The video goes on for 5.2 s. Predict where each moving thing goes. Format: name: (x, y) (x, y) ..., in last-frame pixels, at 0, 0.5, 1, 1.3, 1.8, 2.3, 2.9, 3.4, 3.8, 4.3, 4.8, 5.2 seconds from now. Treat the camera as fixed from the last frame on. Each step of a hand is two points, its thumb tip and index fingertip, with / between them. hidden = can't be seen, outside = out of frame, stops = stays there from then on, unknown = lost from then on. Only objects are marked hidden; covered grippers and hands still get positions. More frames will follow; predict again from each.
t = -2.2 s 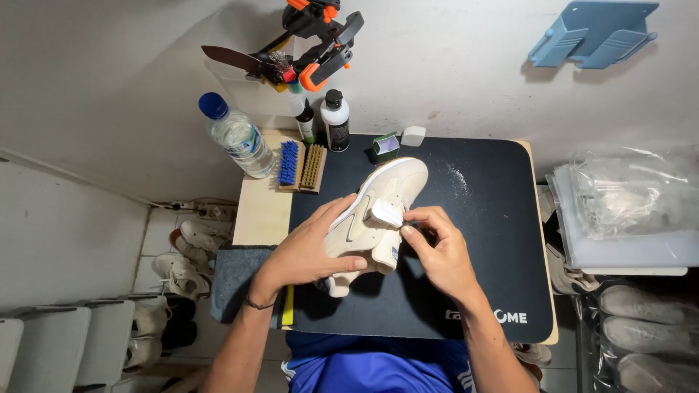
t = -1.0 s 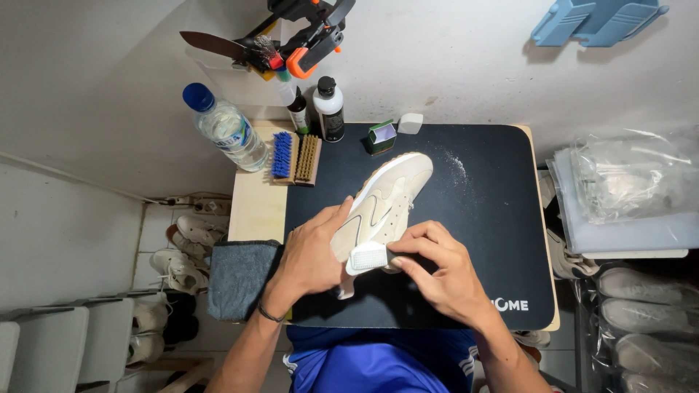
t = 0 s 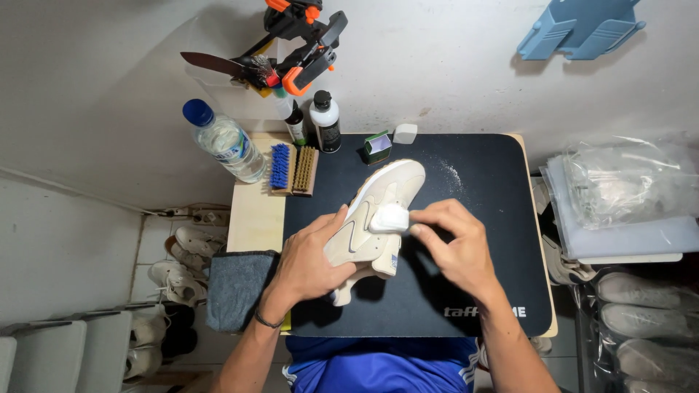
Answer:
white suede brush with gray handle: (398, 219) (401, 214) (420, 192) (378, 245) (388, 226) (397, 217) (409, 196) (402, 212) (420, 194) (405, 217) (380, 240) (398, 216)
right hand: (415, 226)/(410, 216) (417, 224)/(415, 214) (435, 203)/(434, 192) (394, 247)/(389, 237) (405, 235)/(401, 225) (415, 226)/(412, 215) (426, 209)/(423, 197) (415, 223)/(413, 212) (430, 207)/(432, 195) (413, 226)/(411, 214) (393, 245)/(390, 234) (411, 228)/(409, 215)

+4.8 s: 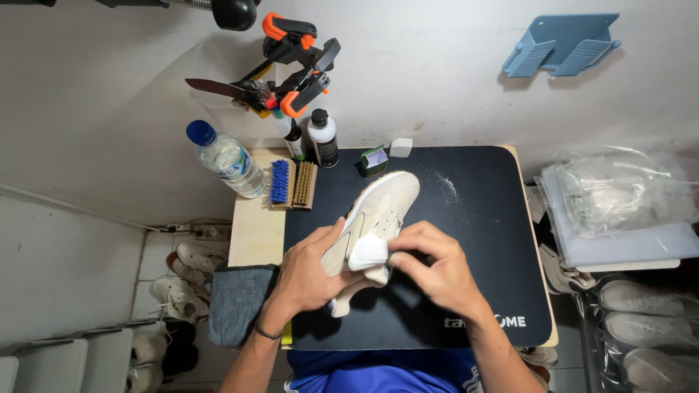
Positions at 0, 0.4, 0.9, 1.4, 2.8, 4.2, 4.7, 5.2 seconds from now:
white suede brush with gray handle: (377, 252) (394, 228) (372, 253) (364, 265) (396, 230) (407, 212) (409, 216) (391, 235)
right hand: (390, 257)/(386, 246) (407, 239)/(405, 227) (389, 258)/(383, 246) (384, 266)/(377, 258) (412, 227)/(405, 222) (423, 221)/(419, 210) (425, 223)/(420, 212) (408, 241)/(403, 230)

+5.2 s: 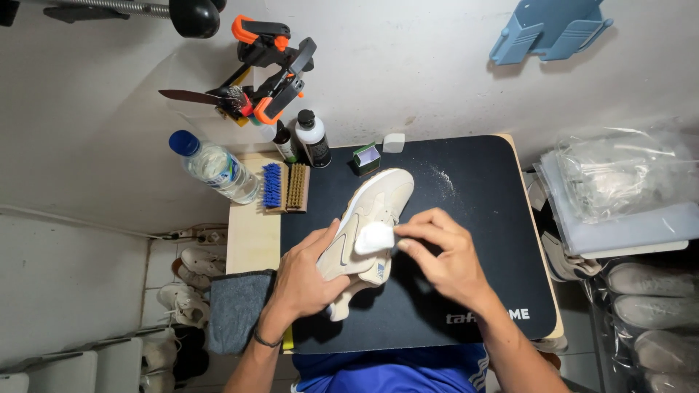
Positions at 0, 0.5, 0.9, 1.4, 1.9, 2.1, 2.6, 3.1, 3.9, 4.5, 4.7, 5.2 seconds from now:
white suede brush with gray handle: (383, 236) (374, 245) (392, 217) (390, 225) (374, 254) (386, 225) (398, 211) (410, 201) (370, 273) (396, 236) (386, 243) (384, 245)
right hand: (401, 241)/(395, 230) (394, 248)/(388, 238) (410, 225)/(407, 213) (408, 231)/(404, 220) (389, 252)/(383, 244) (401, 228)/(395, 219) (413, 217)/(409, 207) (426, 210)/(423, 201) (389, 265)/(381, 260) (411, 231)/(404, 228) (401, 238)/(395, 234) (399, 238)/(392, 235)

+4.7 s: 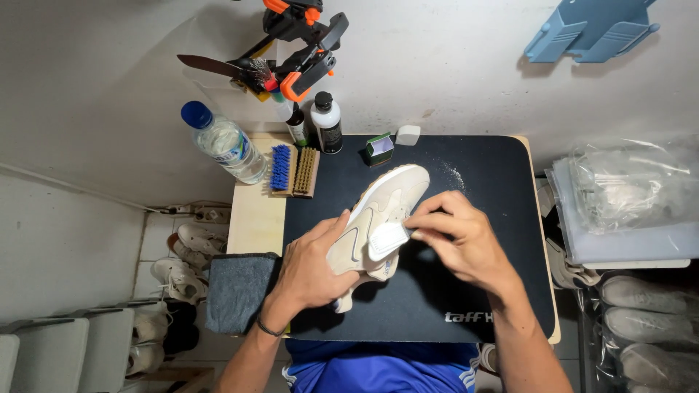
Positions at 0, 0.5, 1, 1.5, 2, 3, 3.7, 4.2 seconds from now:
white suede brush with gray handle: (396, 237) (394, 239) (404, 228) (391, 242) (386, 254) (402, 229) (409, 220) (381, 248)
left hand: (354, 275)/(347, 211) (354, 274)/(347, 210) (353, 273)/(346, 211) (350, 273)/(345, 211) (348, 272)/(345, 212) (349, 274)/(346, 212) (350, 273)/(345, 211) (373, 275)/(347, 210)
right hand: (413, 233)/(408, 229) (411, 233)/(404, 229) (419, 226)/(413, 220) (407, 237)/(400, 231) (400, 251)/(393, 241) (417, 233)/(411, 223) (425, 229)/(421, 217) (402, 255)/(396, 244)

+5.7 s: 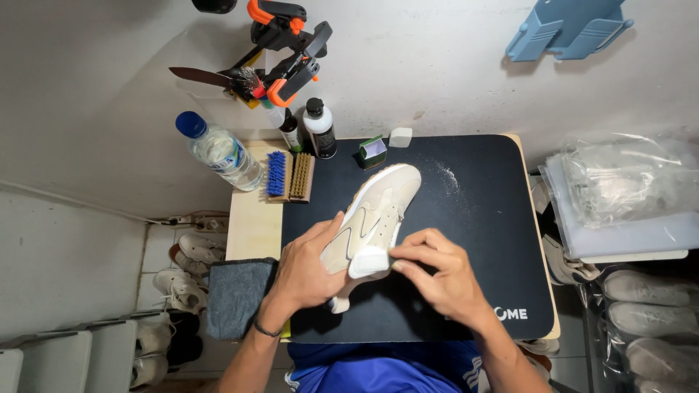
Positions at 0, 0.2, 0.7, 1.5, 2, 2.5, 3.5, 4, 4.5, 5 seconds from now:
white suede brush with gray handle: (378, 260) (414, 208) (413, 205) (406, 210) (408, 212) (410, 204) (434, 196) (407, 207) (453, 187) (450, 215)
left hand: (351, 274)/(342, 212) (347, 272)/(341, 212) (345, 272)/(341, 212) (349, 272)/(341, 212) (352, 276)/(342, 214) (350, 273)/(342, 214) (340, 268)/(339, 211) (341, 261)/(350, 217) (349, 260)/(359, 222) (352, 269)/(342, 215)
right hand: (395, 261)/(389, 252) (431, 218)/(429, 209) (427, 216)/(424, 204) (422, 221)/(418, 210) (427, 224)/(422, 213) (427, 216)/(423, 205) (437, 211)/(442, 198) (407, 218)/(413, 207) (455, 205)/(461, 198) (463, 225)/(462, 223)

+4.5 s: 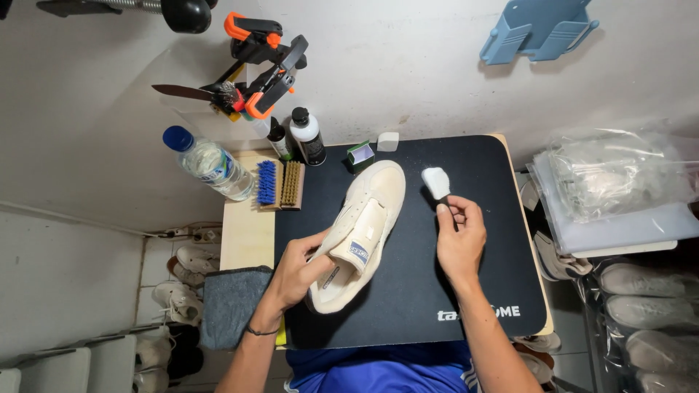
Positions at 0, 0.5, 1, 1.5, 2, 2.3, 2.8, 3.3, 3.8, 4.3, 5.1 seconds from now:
white suede brush with gray handle: (439, 190) (438, 217) (441, 216) (441, 216) (441, 216) (441, 216) (441, 216) (441, 216) (441, 216) (436, 208) (379, 259)
left hand: (338, 266)/(348, 228) (342, 275)/(331, 221) (353, 269)/(338, 218) (356, 272)/(336, 219) (344, 274)/(334, 216) (345, 276)/(333, 218) (345, 276)/(335, 218) (345, 277)/(335, 219) (347, 275)/(334, 218) (347, 277)/(335, 219) (364, 271)/(336, 218)
right hand: (443, 207)/(448, 200) (451, 226)/(450, 225) (363, 294)/(351, 268) (379, 275)/(367, 242) (388, 245)/(374, 208) (390, 228)/(380, 193) (384, 250)/(376, 216) (369, 274)/(363, 252) (366, 286)/(351, 262) (437, 210)/(435, 192) (393, 270)/(393, 264)

